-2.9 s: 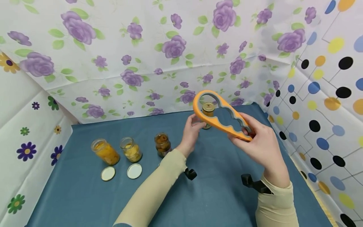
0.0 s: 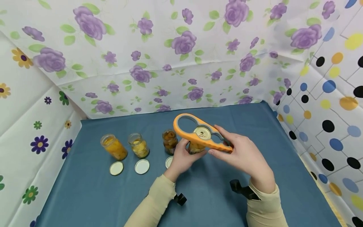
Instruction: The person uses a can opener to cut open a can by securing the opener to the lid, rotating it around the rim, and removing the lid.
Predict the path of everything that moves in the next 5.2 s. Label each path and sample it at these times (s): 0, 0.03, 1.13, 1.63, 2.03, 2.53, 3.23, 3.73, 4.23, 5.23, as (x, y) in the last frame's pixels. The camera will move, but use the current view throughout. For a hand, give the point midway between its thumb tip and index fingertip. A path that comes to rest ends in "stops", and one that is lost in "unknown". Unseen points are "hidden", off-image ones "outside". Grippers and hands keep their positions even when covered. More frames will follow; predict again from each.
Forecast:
orange and gray jar opener: (202, 134) (203, 134) (201, 138) (204, 145) (205, 139) (214, 131) (215, 128) (215, 129) (214, 131) (209, 132)
small glass jar of yellow fruit with green label: (198, 144) (198, 144) (198, 148) (201, 156) (203, 156) (206, 152) (203, 140) (201, 138) stops
small gold lid with white underside: (202, 134) (202, 134) (202, 140) (205, 146) (207, 141) (215, 132) (217, 130) (217, 131) (215, 132) (211, 134)
left hand: (202, 143) (202, 143) (203, 148) (206, 156) (207, 155) (208, 150) (204, 139) (202, 138) (201, 137) (180, 132)
right hand: (209, 138) (209, 138) (210, 144) (213, 148) (214, 145) (222, 138) (223, 137) (224, 137) (222, 137) (217, 140)

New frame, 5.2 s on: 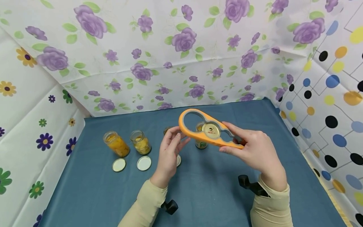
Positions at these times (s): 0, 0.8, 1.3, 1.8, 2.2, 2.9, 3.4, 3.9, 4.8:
orange and gray jar opener: (209, 129) (198, 143) (199, 146) (200, 144) (210, 127) (250, 107) (252, 112) (246, 117) (234, 119)
small gold lid with white underside: (211, 131) (199, 145) (199, 147) (200, 146) (206, 151) (202, 155) stops
left hand: (181, 129) (194, 136) (195, 139) (196, 139) (205, 144) (205, 153) (205, 156) (206, 158) (206, 152)
right hand: (218, 137) (207, 148) (208, 149) (210, 148) (219, 134) (253, 117) (256, 118) (250, 123) (238, 125)

